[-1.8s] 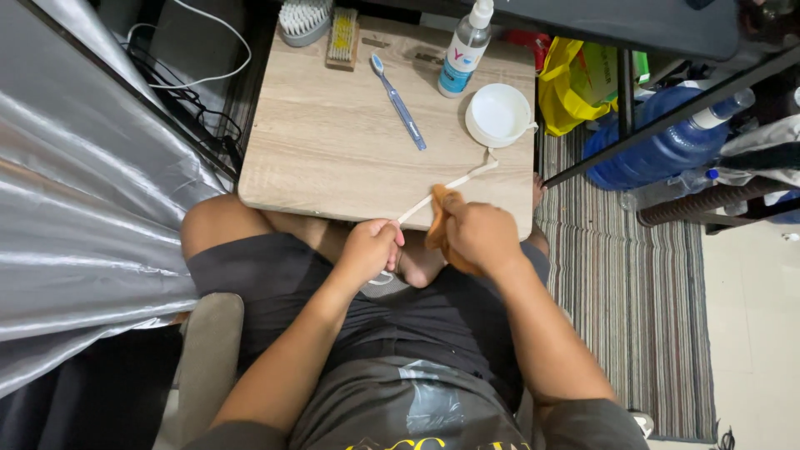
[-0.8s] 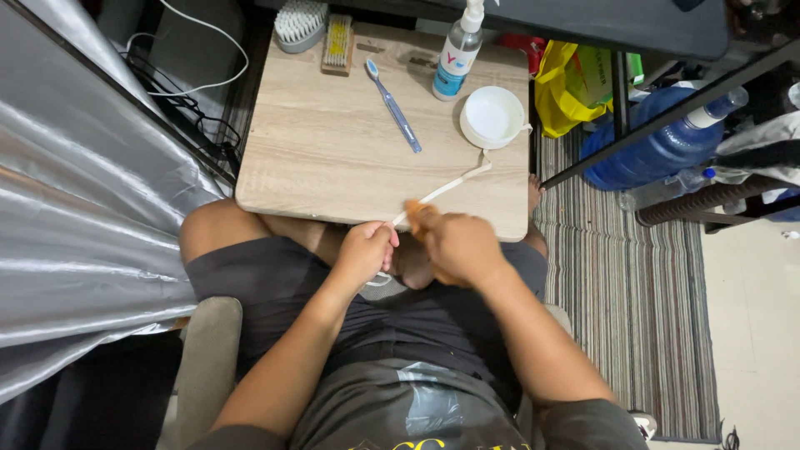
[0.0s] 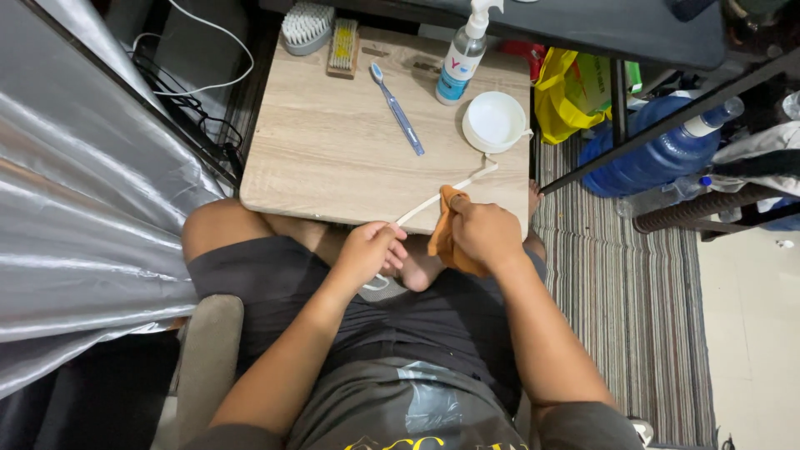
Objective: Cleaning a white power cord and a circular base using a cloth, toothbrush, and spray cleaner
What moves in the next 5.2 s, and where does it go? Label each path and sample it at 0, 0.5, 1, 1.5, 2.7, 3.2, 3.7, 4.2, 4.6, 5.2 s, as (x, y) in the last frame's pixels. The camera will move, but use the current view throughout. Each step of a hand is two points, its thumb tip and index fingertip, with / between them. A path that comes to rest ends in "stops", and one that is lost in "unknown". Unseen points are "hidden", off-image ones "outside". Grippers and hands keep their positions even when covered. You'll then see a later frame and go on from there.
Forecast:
orange cloth: (449, 234) (440, 245) (439, 245) (451, 234) (417, 256) (436, 235) (469, 226) (479, 247) (459, 241) (430, 215)
flat white cord: (424, 205) (439, 198) (438, 200) (433, 205) (429, 202) (426, 209) (425, 189) (425, 184) (429, 198) (434, 200)
left hand: (394, 231)/(405, 238) (416, 227)/(418, 238) (407, 231)/(414, 245) (406, 230)/(415, 244) (398, 231)/(406, 247) (399, 228)/(409, 241) (399, 206)/(412, 216) (403, 203)/(413, 215) (403, 229)/(406, 242) (407, 230)/(408, 253)
right hand: (460, 215)/(451, 205) (448, 228)/(438, 217) (445, 232)/(435, 223) (461, 218)/(451, 206) (425, 240)/(416, 233) (454, 218)/(449, 207) (481, 203)/(495, 196) (415, 220)/(418, 205) (475, 212)/(470, 201) (431, 234)/(432, 224)

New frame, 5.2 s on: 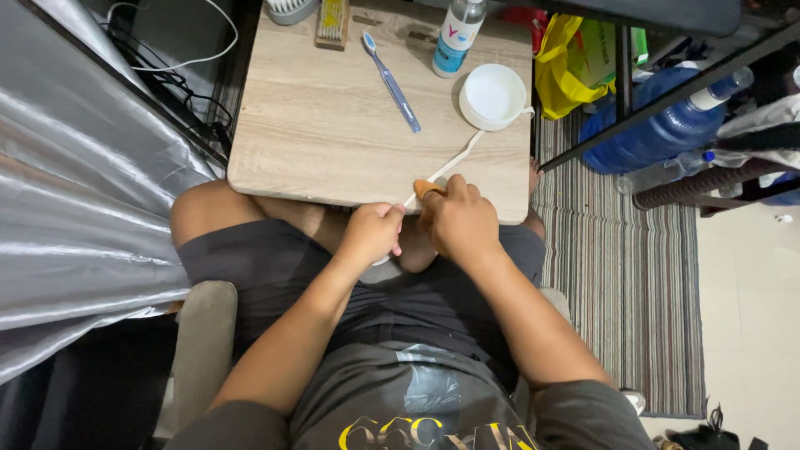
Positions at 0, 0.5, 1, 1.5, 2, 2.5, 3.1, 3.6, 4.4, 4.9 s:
orange cloth: (428, 194) (434, 200) (441, 214) (500, 202) (483, 193) (480, 194) (383, 202) (430, 206) (477, 213) (424, 198)
flat white cord: (432, 177) (423, 190) (421, 191) (426, 186) (417, 196) (410, 182) (409, 186) (405, 198) (403, 176) (404, 164)
left hand: (404, 209)/(405, 233) (402, 210)/(408, 232) (399, 213)/(405, 232) (403, 215)/(409, 230) (381, 219)/(392, 226) (375, 211)/(381, 218) (371, 210)/(377, 221) (386, 212)/(390, 217) (366, 198)/(369, 201) (371, 182)/(376, 185)
right hand: (429, 214)/(430, 203) (439, 213)/(437, 194) (458, 199)/(440, 193) (522, 170)/(513, 157) (494, 171)/(507, 149) (499, 169)/(497, 156) (390, 229)/(377, 211) (445, 191)/(434, 168) (490, 189)/(489, 167) (419, 221)/(421, 200)

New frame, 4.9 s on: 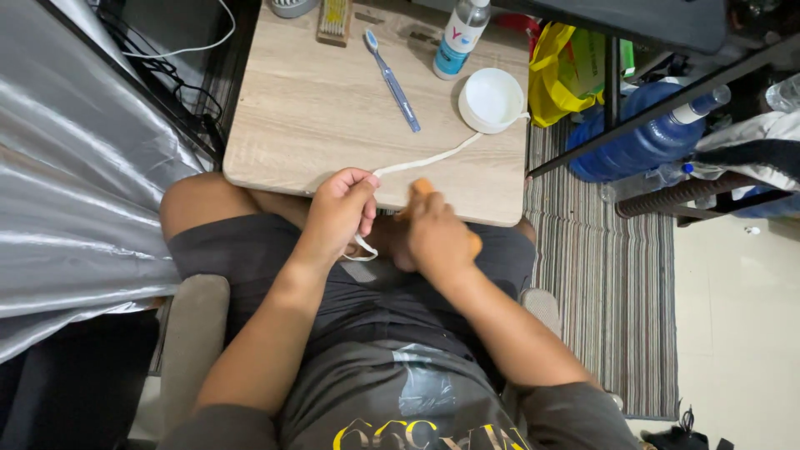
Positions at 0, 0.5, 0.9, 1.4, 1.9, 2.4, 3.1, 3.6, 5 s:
orange cloth: (425, 200) (381, 200) (397, 199) (395, 201) (425, 198) (377, 204) (427, 215) (499, 183) (500, 176)
flat white cord: (408, 165) (410, 175) (387, 190) (415, 175) (402, 175) (406, 174) (402, 198) (424, 183) (420, 185)
left hand: (374, 182)/(379, 185) (367, 205)/(370, 212) (365, 203)/(368, 209) (367, 203)/(368, 210) (359, 204)/(362, 211) (364, 206)/(366, 213) (353, 227)/(359, 230) (400, 218)/(400, 232) (395, 209)/(400, 227)
right hand: (420, 223)/(422, 202) (388, 230)/(374, 204) (412, 207)/(399, 181) (403, 220)/(400, 203) (443, 192)/(434, 169) (391, 221)/(379, 202) (444, 204)/(427, 182) (509, 146)/(514, 117) (508, 128)/(503, 123)

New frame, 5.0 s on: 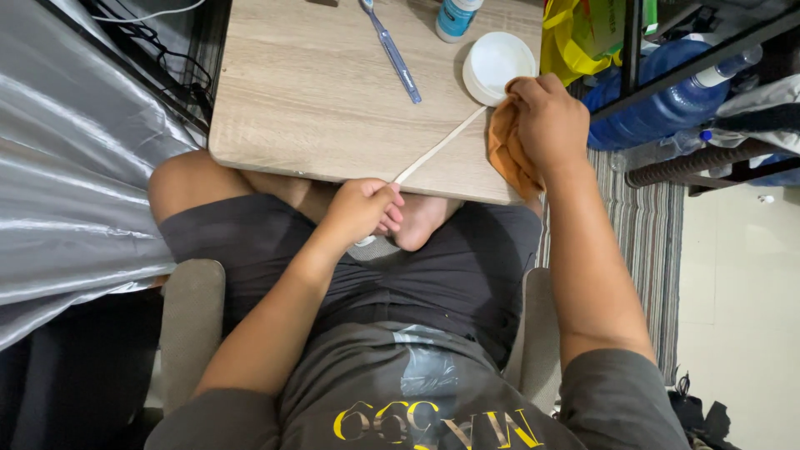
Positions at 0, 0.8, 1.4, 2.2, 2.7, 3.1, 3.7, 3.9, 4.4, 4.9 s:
orange cloth: (508, 148) (530, 198) (548, 328) (278, 72) (295, 93) stops
flat white cord: (422, 160) (417, 160) (424, 158) (437, 141) (447, 133) (451, 130) (423, 157) stops
blue toothbrush: (390, 48) (390, 48) (390, 48) (390, 48) (384, 36) (382, 38) (441, 75) (460, 107) (486, 114) (460, 135)
right hand: (519, 95)/(513, 89) (553, 161)/(561, 141) (493, 329)/(496, 339) (282, 70)/(272, 29) (361, 78)/(374, 45) (396, 69)/(398, 56) (458, 109)/(456, 90) (470, 134)/(468, 119) (499, 146)/(492, 126) (476, 154)/(465, 144)

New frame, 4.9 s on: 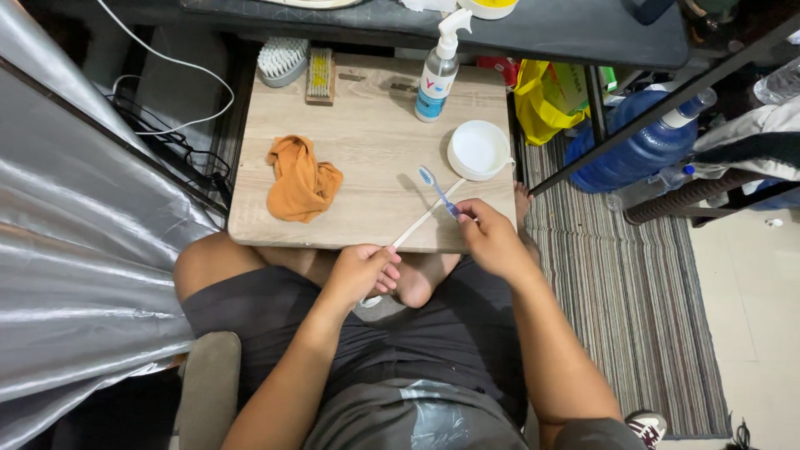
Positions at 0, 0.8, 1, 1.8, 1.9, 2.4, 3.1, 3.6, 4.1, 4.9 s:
flat white cord: (420, 220) (442, 201) (441, 201) (409, 237) (408, 239) (415, 230) (417, 226) (414, 221) (414, 227) (416, 230)
blue toothbrush: (448, 202) (374, 141) (376, 140) (382, 131) (381, 133) (380, 147) stops
spray bottle with blue label: (438, 75) (438, 75) (438, 75) (438, 75) (438, 75) (438, 75) (479, 101) (477, 291) (470, 294) (469, 289)
right hand: (464, 217)/(453, 210) (391, 159)/(390, 151) (393, 157)/(392, 152) (386, 147)/(388, 136) (387, 147)/(389, 140) (417, 105)/(452, 87) (466, 94)/(513, 31) (454, 260)/(441, 242) (443, 257)/(430, 255) (441, 247)/(429, 247)

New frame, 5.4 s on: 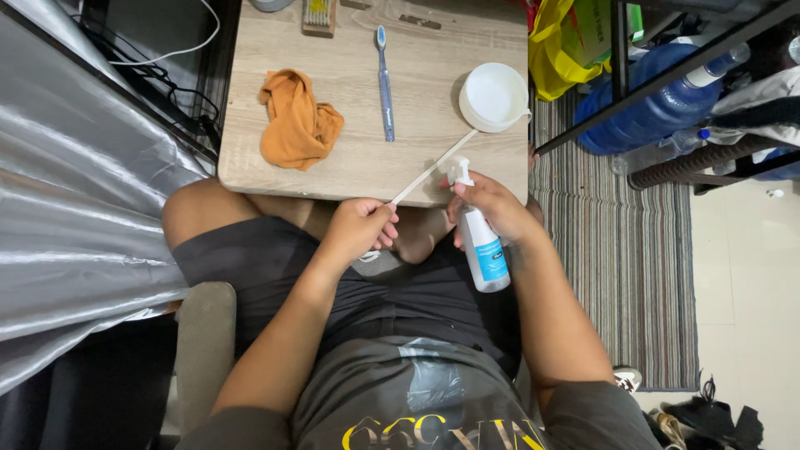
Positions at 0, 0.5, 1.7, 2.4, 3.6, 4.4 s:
flat white cord: (420, 179) (419, 178) (421, 179) (444, 155) (426, 173) (424, 171)
blue toothbrush: (385, 84) (385, 84) (385, 84) (386, 75) (437, 206) (433, 208)
spray bottle with blue label: (480, 236) (484, 241) (455, 1) stops
right hand: (457, 187)/(444, 187) (458, 193)/(445, 193) outside (365, 113)/(386, 101) (460, 220)/(460, 219) (454, 218)/(460, 223)

